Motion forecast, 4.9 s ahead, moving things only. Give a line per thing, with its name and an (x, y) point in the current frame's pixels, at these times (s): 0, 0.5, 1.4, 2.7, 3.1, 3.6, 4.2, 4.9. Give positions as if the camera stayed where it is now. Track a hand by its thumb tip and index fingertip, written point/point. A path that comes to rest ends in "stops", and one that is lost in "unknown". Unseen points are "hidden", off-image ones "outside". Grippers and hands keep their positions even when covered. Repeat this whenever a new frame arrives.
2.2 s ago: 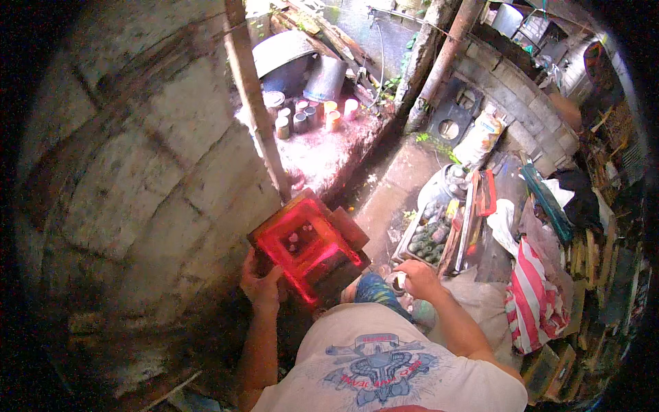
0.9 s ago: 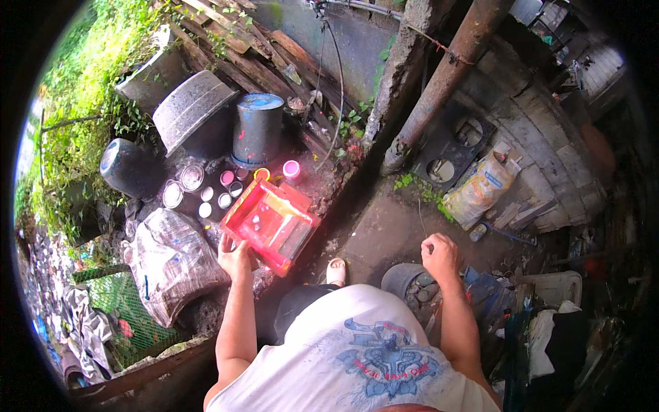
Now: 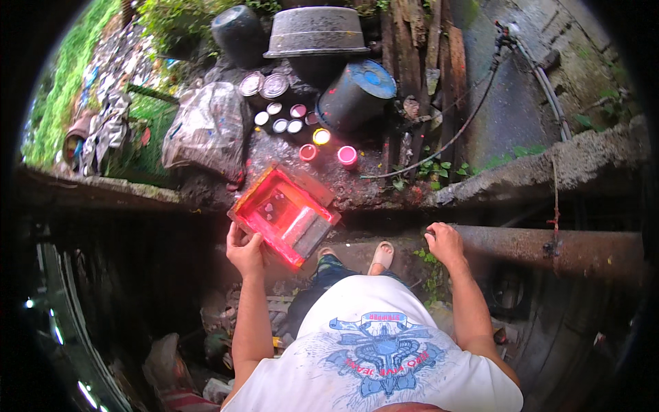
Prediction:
red screen-printing frame: (284, 215) (265, 235) (277, 222) (298, 192) (273, 216) (267, 242) (302, 209) (315, 190)
wooden squeegee: (311, 236) (304, 246) (315, 239) (324, 211) (306, 229) (298, 245) (328, 217) (333, 199)
left hand: (258, 232)/(237, 218) (258, 254)/(237, 246) (272, 249)/(252, 244) (290, 229)/(271, 232) (272, 247)/(254, 249) (269, 258)/(254, 261) (298, 227)/(284, 228) (309, 207)/(296, 207)
right hand: (426, 235)/(429, 231) (413, 247)/(415, 240) (437, 138)/(441, 131) (527, 36)/(520, 24) (495, 94)/(491, 82) (433, 210)/(430, 201) (394, 199)/(389, 191) (379, 178)/(376, 168)

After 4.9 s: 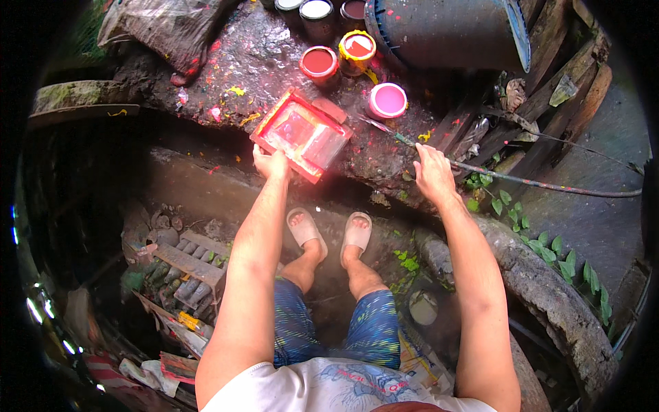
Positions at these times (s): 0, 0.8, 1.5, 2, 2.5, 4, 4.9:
wooden squeegee: (325, 147) (330, 133) (282, 96) (281, 66) (270, 78) (271, 86) (271, 94)
thin water hose: (505, 177) (506, 207) (519, 215) (545, 247) (543, 258) (549, 260) (552, 263)
left hand: (282, 147)/(263, 138) (336, 156)/(326, 130) (270, 97)/(263, 98) (261, 69)/(251, 71) (251, 81)/(249, 75) (252, 92)/(250, 85) (243, 91)/(238, 91)
right hand: (417, 163)/(420, 144) (409, 170)/(404, 144) (357, 191)/(347, 152) (365, 188)/(359, 149) (362, 233)/(360, 220) (354, 244)/(354, 233) (330, 270)/(330, 256)

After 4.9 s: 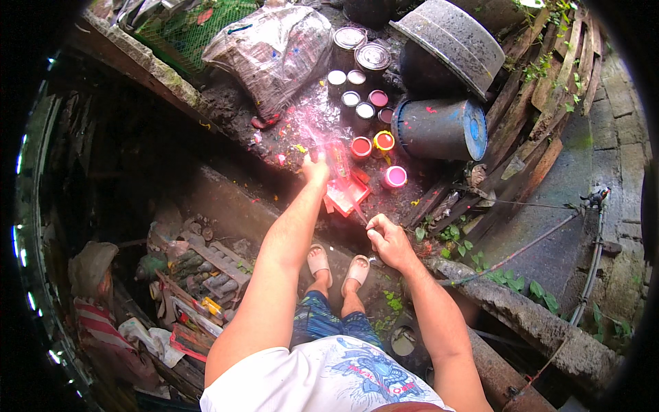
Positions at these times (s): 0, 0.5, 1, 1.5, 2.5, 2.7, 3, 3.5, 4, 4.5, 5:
wooden squeegee: (336, 159) (336, 162) (339, 162) (341, 159) (346, 159) (348, 159) (350, 155) (351, 154) (351, 157) (351, 160) (351, 163)
left hand: (322, 152)/(315, 150) (325, 150)/(317, 150) (317, 148)/(318, 152) (321, 143)/(324, 146) (336, 139)/(361, 145) (334, 139)/(359, 142) (333, 135)/(357, 136) (333, 135)/(357, 134) (336, 140)/(357, 139) (339, 144)/(357, 141) (340, 145)/(359, 144)
right hand: (370, 233)/(370, 229) (375, 233)/(375, 229) (377, 226)/(377, 223) (382, 227)/(382, 224) (385, 235)/(385, 230) stops

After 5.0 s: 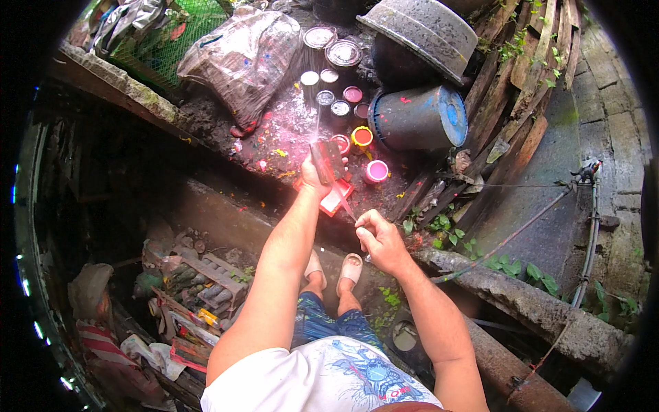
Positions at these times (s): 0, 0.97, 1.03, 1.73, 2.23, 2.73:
wooden squeegee: (326, 162) (321, 151) (321, 151) (323, 148) (319, 153) (330, 149)
left hand: (313, 145)/(332, 142) (334, 164)/(303, 129) (334, 165)/(303, 131) (340, 157)/(308, 129) (302, 131)/(323, 139) (315, 142)/(312, 144)
right hand: (359, 230)/(359, 226) (367, 225)/(367, 223) (367, 226)/(366, 223) (365, 214)/(365, 211) (359, 223)/(358, 219) (363, 220)/(362, 216)

